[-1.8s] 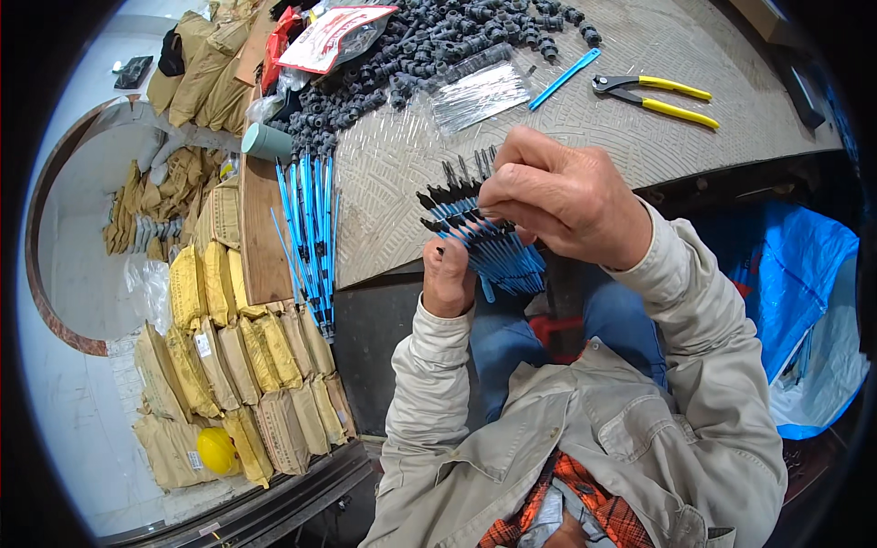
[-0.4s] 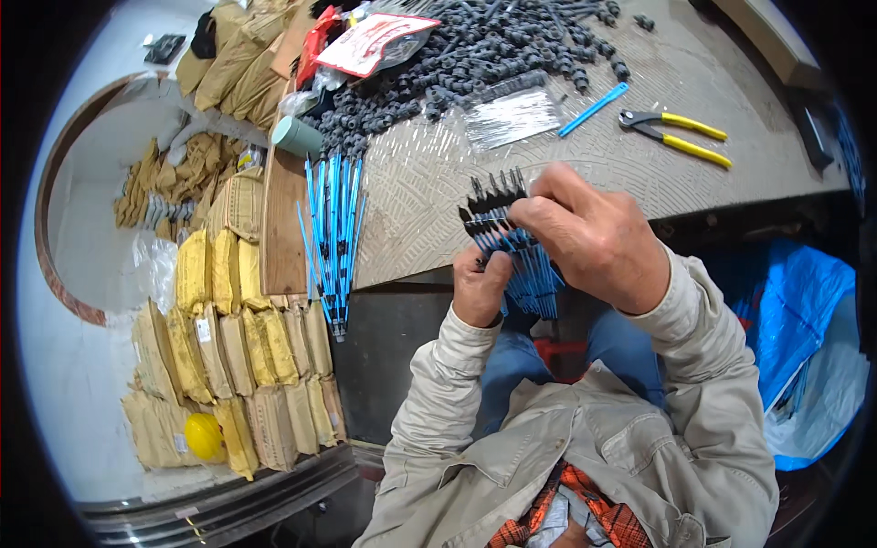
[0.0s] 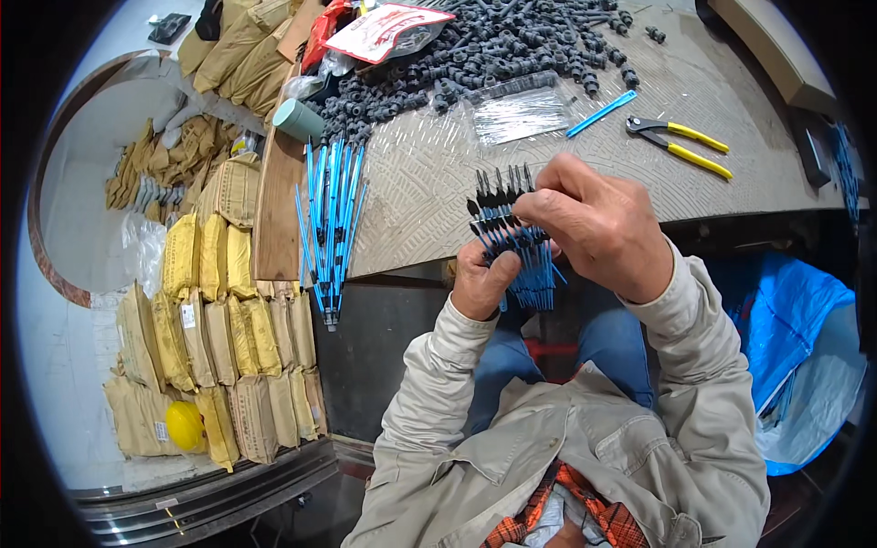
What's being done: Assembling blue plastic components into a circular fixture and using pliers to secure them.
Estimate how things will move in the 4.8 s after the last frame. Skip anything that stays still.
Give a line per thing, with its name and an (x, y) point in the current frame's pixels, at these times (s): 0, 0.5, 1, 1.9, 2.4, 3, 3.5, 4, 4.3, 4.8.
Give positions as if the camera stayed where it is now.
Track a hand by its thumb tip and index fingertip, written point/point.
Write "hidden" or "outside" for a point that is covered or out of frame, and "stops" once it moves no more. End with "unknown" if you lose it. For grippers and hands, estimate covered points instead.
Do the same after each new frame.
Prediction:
thin metal wire: (500, 222) (485, 237) (510, 232) stops
thin metal wire: hidden hidden hidden (534, 181) (526, 182) (521, 187) (514, 188) (522, 190) stops
left hand: (515, 251)/(536, 235) (535, 265)/(531, 248) (544, 256)/(548, 240) (541, 259)/(543, 238) stops
right hand: (550, 213)/(537, 209) (518, 179)/(510, 178) (516, 104)/(514, 107) (582, 179)/(564, 177) (576, 180)/(557, 177) (575, 191)/(554, 183) (565, 199)/(552, 189) (561, 194)/(553, 185) (546, 197)/(528, 184) (540, 210)/(525, 192)

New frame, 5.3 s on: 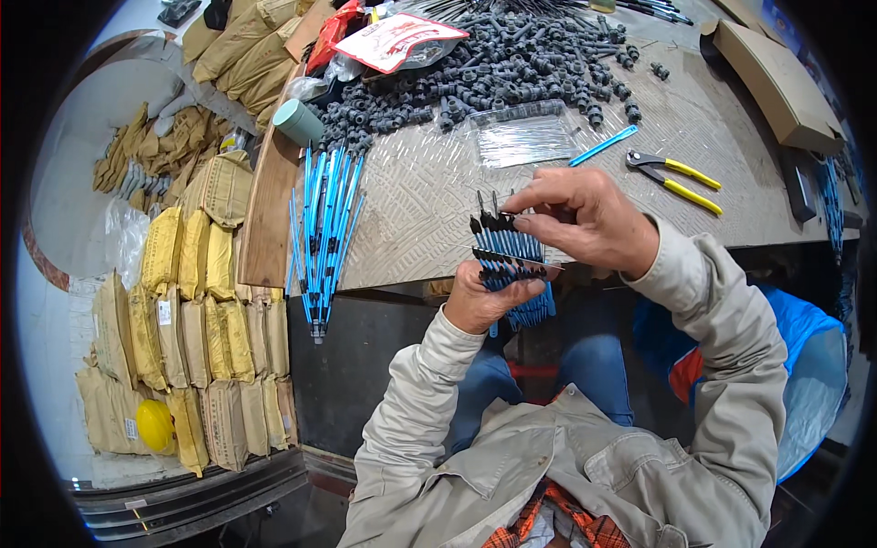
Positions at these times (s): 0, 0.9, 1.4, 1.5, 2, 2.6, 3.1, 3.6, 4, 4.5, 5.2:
bundle of blue and black umbrella ribs: (510, 256) (511, 263) (508, 265) (508, 264) (504, 265) (502, 270) (503, 278) (512, 261) (514, 255) (520, 299) (515, 300)
thin metal wire: (513, 258) (506, 262) (506, 260) (504, 259) (501, 258) (499, 270) (502, 275) (513, 277) (511, 277) (522, 354) (513, 315)
thin metal wire: (515, 215) (503, 220) (496, 217) (496, 217) (501, 217) (480, 233) (480, 236) (516, 234) (503, 232) (519, 321) (506, 290)
left hand: (537, 291)/(535, 261) (535, 295)/(535, 257) (533, 293)/(533, 258) (534, 291)/(535, 261) (537, 290)/(537, 269) (523, 301)/(524, 263) (524, 310)/(527, 264) (538, 299)/(545, 274) (541, 301)/(551, 284) (534, 338)/(550, 305) (456, 377)/(472, 297)
right hand: (526, 231)/(513, 219) (520, 226)/(513, 220) (511, 223)/(507, 215) (513, 222)/(508, 215) (518, 218)/(511, 214) (493, 243)/(486, 236) (478, 239)/(481, 232) (558, 241)/(571, 241) (559, 257)/(537, 216) (522, 286)/(494, 246) (514, 265)/(490, 228)

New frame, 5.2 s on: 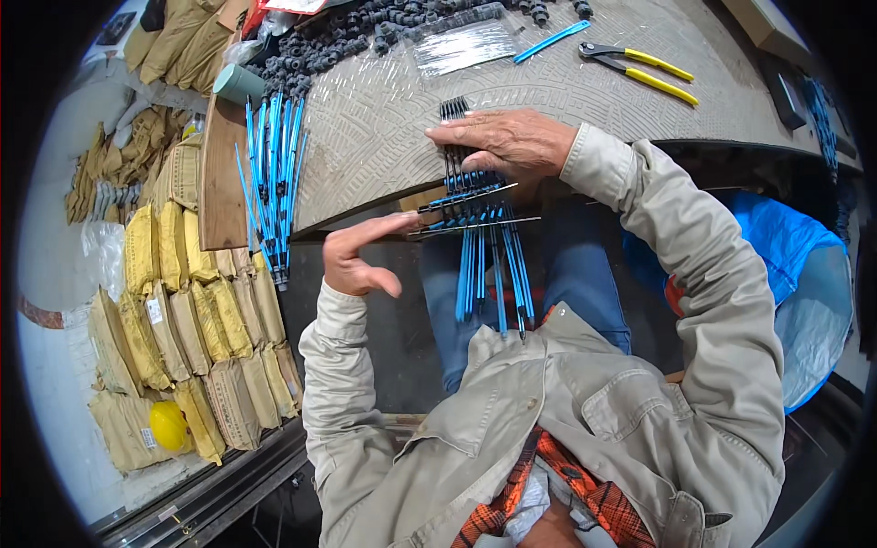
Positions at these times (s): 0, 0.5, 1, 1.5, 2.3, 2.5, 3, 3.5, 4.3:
bundle of blue and black umbrella ribs: (477, 208) (480, 208) (483, 207) (481, 212) (488, 212) (494, 208) (500, 209) (490, 229) (498, 184)
thin metal wire: (477, 225) (481, 238) (496, 248) (493, 263) (510, 261) (521, 257) (524, 248) hidden hidden
thin metal wire: (466, 199) (475, 222) (486, 230) (481, 250) (495, 246) (509, 239) (518, 227) hidden hidden
thin metal wire: hidden hidden hidden (478, 101) (470, 100) (459, 101) (453, 102) (442, 105) (451, 95)
left hand: (422, 300)/(426, 209) (468, 199)/(491, 151) (468, 189)/(493, 149) (469, 186)/(493, 152) (470, 199)/(492, 148) (469, 201)/(491, 148) (474, 198)/(496, 145) (497, 204)/(494, 132) (510, 185)/(488, 130)
right hand: (470, 170)/(439, 136) (453, 60)/(450, 61) (461, 30)/(464, 30) (512, 99)/(506, 98) (496, 94)/(491, 92) (483, 95)/(477, 91) (487, 84)/(481, 80) (469, 216)/(470, 188) (534, 194)/(548, 116)

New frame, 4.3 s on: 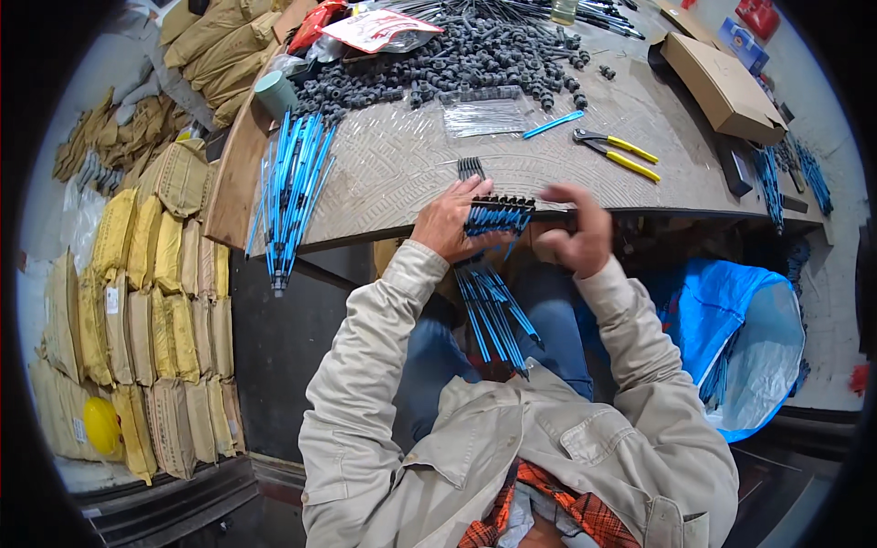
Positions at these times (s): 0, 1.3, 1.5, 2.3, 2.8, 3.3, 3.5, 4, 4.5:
bundle of blue and black umbrella ribs: (493, 240) (559, 307) (556, 306) (560, 322) (558, 329) (555, 328) (556, 327) (561, 327) (552, 328)
gray round plastic hub: hidden hidden (398, 98) (512, 274) (521, 280) (523, 274) (523, 271) (524, 276) (517, 276)
left hand: (504, 242)/(492, 194) (447, 172)/(450, 158) (405, 101)/(395, 90) (495, 269)/(506, 257) (510, 286)/(514, 261) (525, 303)/(514, 260) (526, 304)/(515, 263) (531, 300)/(519, 266) (518, 294)/(511, 266)
right hand: (533, 241)/(551, 182) (543, 290)/(530, 285) (541, 290)/(527, 284) (542, 316)/(530, 307) (539, 323)/(530, 306) (535, 320)/(530, 304) (533, 321)/(530, 304) (538, 321)/(534, 304) (537, 314)/(534, 288)

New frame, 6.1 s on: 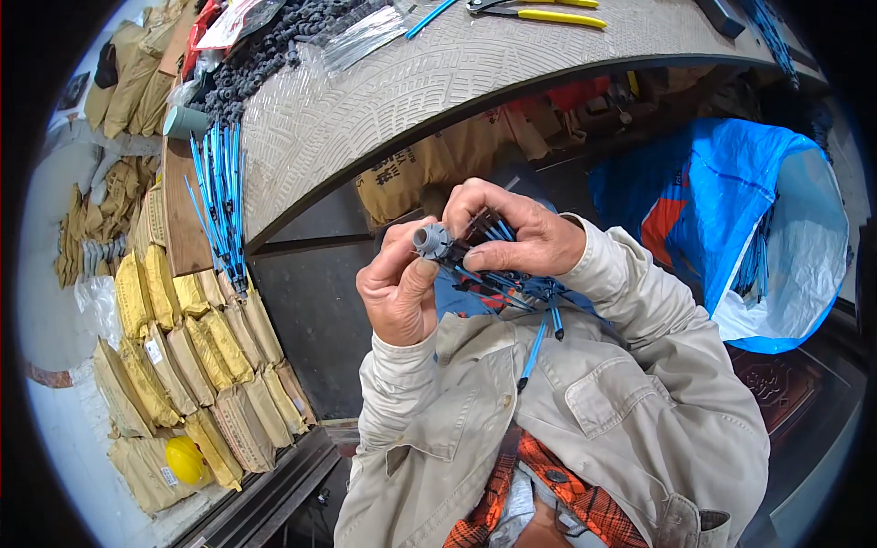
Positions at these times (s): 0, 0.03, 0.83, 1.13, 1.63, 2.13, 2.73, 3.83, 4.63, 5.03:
bundle of blue and black umbrella ribs: (500, 278) (501, 278) (515, 283) (520, 283) (526, 288) (505, 243) (469, 253) (475, 253) (465, 246) (453, 247)
gray round plastic hub: (432, 242) (433, 242) (440, 264) (450, 268) (463, 295) (460, 212) (413, 217) (412, 219) (388, 228) (394, 228)
left hand: (433, 268)/(426, 221) (434, 268)/(426, 221) (429, 275)/(445, 239) (444, 286)/(455, 248) (439, 302)/(466, 274) (471, 254)/(461, 191) (431, 239)/(410, 200) (437, 238)/(414, 203) (393, 239)/(386, 210) (416, 234)/(399, 209)
right hand: (472, 265)/(459, 228) (472, 265)/(458, 228) (472, 274)/(472, 255) (481, 291)/(475, 258) (503, 316)/(500, 287) (458, 257)/(501, 243) (447, 251)/(460, 234) (450, 242)/(434, 208) (455, 228)/(431, 207) (467, 236)/(435, 212)

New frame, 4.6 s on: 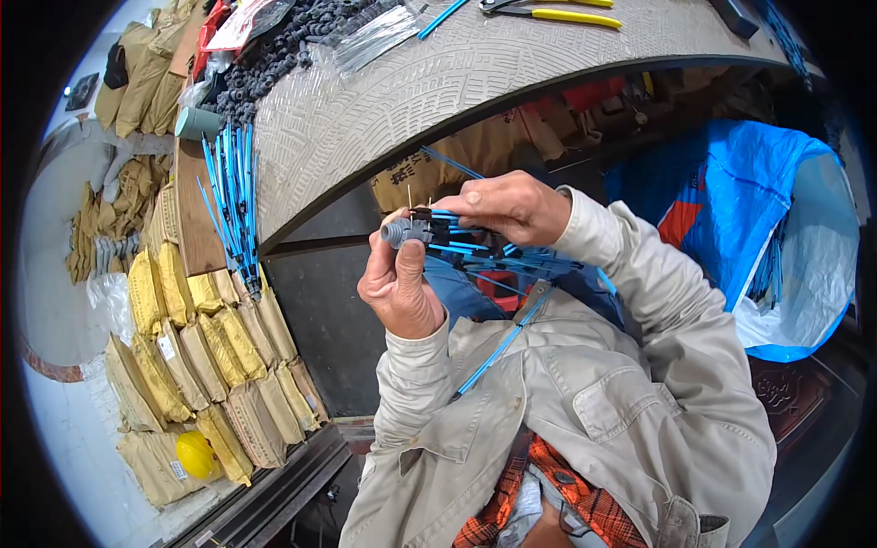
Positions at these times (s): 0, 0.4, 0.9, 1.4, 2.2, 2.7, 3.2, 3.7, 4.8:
bundle of blue and black umbrella ribs: (480, 251) (467, 252) (467, 257) (484, 270) (533, 287) (475, 311) (387, 354) (388, 310) (394, 328)
gray round plastic hub: (401, 233) (408, 233) (406, 259) (413, 263) (471, 280) (387, 317) (324, 383) (361, 285) (372, 313)
yellow-handled pliers: (551, 10) (551, 10) (551, 10) (551, 10) (551, 10) (551, 10) (551, 10) (547, 1) (407, 257)
left hand: (407, 244)/(399, 214) (430, 239)/(413, 214) (428, 261)/(431, 230) (423, 275)/(431, 236) (507, 263)/(480, 252) (413, 299)/(391, 297) (345, 362)/(320, 374) (386, 282)/(362, 271) (397, 307)/(361, 294)
right hand: (470, 232)/(445, 212) (481, 240)/(450, 216) (481, 263)/(464, 240) (492, 250)/(484, 243) (531, 268)/(540, 262) (432, 203)/(440, 228) (359, 306)/(359, 316) (560, 12)/outside (441, 225)/(390, 221)

